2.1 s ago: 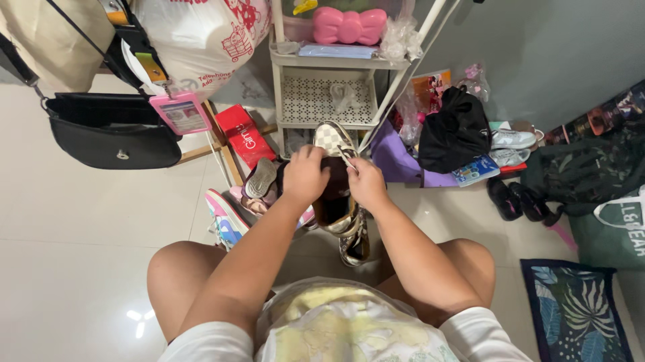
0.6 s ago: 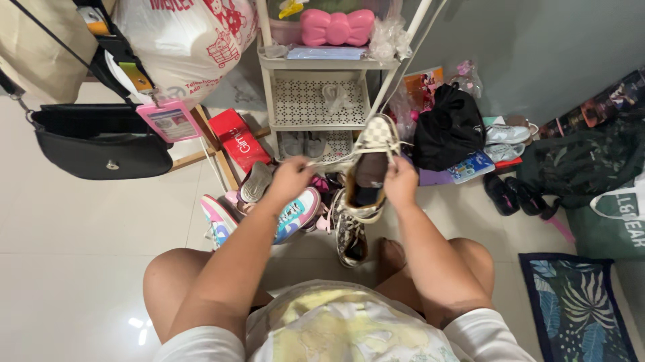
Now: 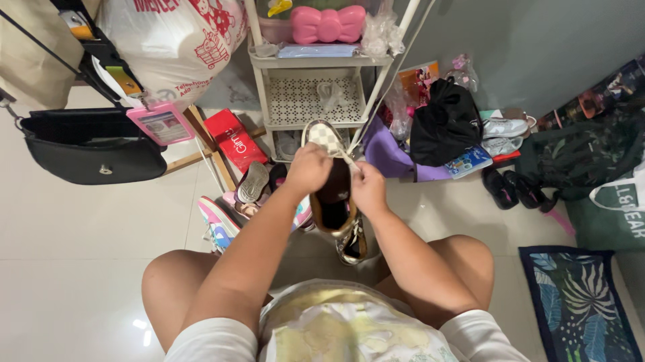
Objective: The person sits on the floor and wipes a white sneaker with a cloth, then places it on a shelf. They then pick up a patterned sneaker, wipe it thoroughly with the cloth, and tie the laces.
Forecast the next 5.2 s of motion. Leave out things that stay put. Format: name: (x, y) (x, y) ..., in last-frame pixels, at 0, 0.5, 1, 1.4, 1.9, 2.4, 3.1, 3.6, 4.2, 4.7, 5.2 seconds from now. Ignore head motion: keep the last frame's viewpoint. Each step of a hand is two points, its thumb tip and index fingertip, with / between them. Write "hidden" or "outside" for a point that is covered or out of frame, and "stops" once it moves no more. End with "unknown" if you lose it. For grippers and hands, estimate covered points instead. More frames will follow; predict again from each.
checkered brown and cream sneaker: (331, 179) (325, 186) (338, 172) (326, 174) (338, 178) (331, 173) (340, 167) (336, 169) (362, 182) (343, 169) (352, 168)
cream shoelace: (337, 154) (304, 162) (328, 158) (330, 153) (306, 157) (332, 151) (337, 166) (328, 171) (292, 142) (326, 168) (328, 170)
left hand: (331, 159)/(328, 160) (277, 136)/(283, 146) (324, 172)/(318, 153) (327, 160)/(319, 148) (272, 137)/(289, 133) (332, 160)/(323, 151) (334, 178)/(338, 179) (313, 154)/(311, 150) (233, 112)/(239, 117) (324, 147)/(310, 125) (325, 162)/(320, 157)
right hand: (355, 169)/(354, 164) (352, 175)/(349, 173) (357, 170)/(358, 162) (347, 172)/(346, 166) (364, 170)/(362, 167) (353, 170)/(351, 163) (364, 165)/(361, 161) (360, 167)/(355, 164) (387, 175)/(383, 173) (370, 167)/(364, 165) (375, 165)/(370, 162)

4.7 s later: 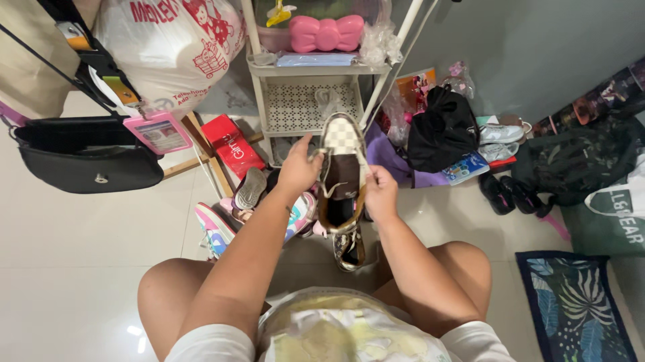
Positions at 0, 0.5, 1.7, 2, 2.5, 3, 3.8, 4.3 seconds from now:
checkered brown and cream sneaker: (342, 174) (351, 172) (348, 184) (351, 191) (343, 194) (344, 199) (343, 196) (339, 181)
cream shoelace: (324, 173) (327, 174) (270, 190) (267, 197) (244, 184) (223, 182) (216, 170) hidden
left hand: (322, 151)/(309, 130) (323, 167)/(318, 161) (270, 145)/(263, 147) (265, 166)/(264, 140) (230, 165)/(237, 159) (212, 165)/(212, 162) (209, 164)/(182, 153) (296, 175)/(300, 168)
right hand: (368, 172)/(362, 170) (374, 169)/(369, 167) (371, 177)/(367, 174) (371, 182)/(367, 180) (362, 185)/(359, 184) (362, 190)/(359, 187) (362, 191)/(359, 188) (356, 176)/(355, 173)

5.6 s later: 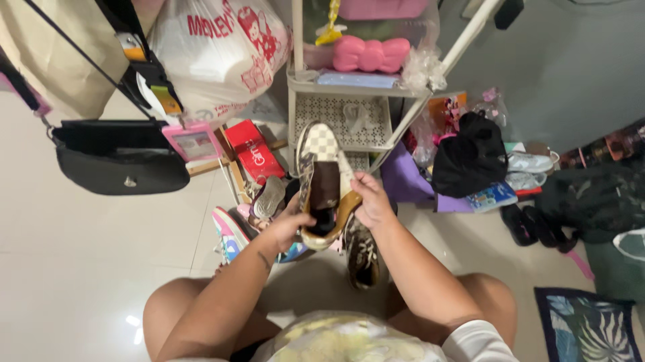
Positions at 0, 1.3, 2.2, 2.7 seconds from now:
checkered brown and cream sneaker: (324, 185) (332, 154) (356, 187) (345, 185)
small white cloth: (356, 117) (305, 151) (393, 131) (386, 150)
left hand: (310, 225)/(310, 194) (310, 192)/(300, 164) (328, 215)/(327, 182) (321, 217)/(336, 200)
right hand: (353, 184)/(351, 180) (313, 174)/(305, 168) (403, 162)/(393, 144) (383, 179)/(380, 159)

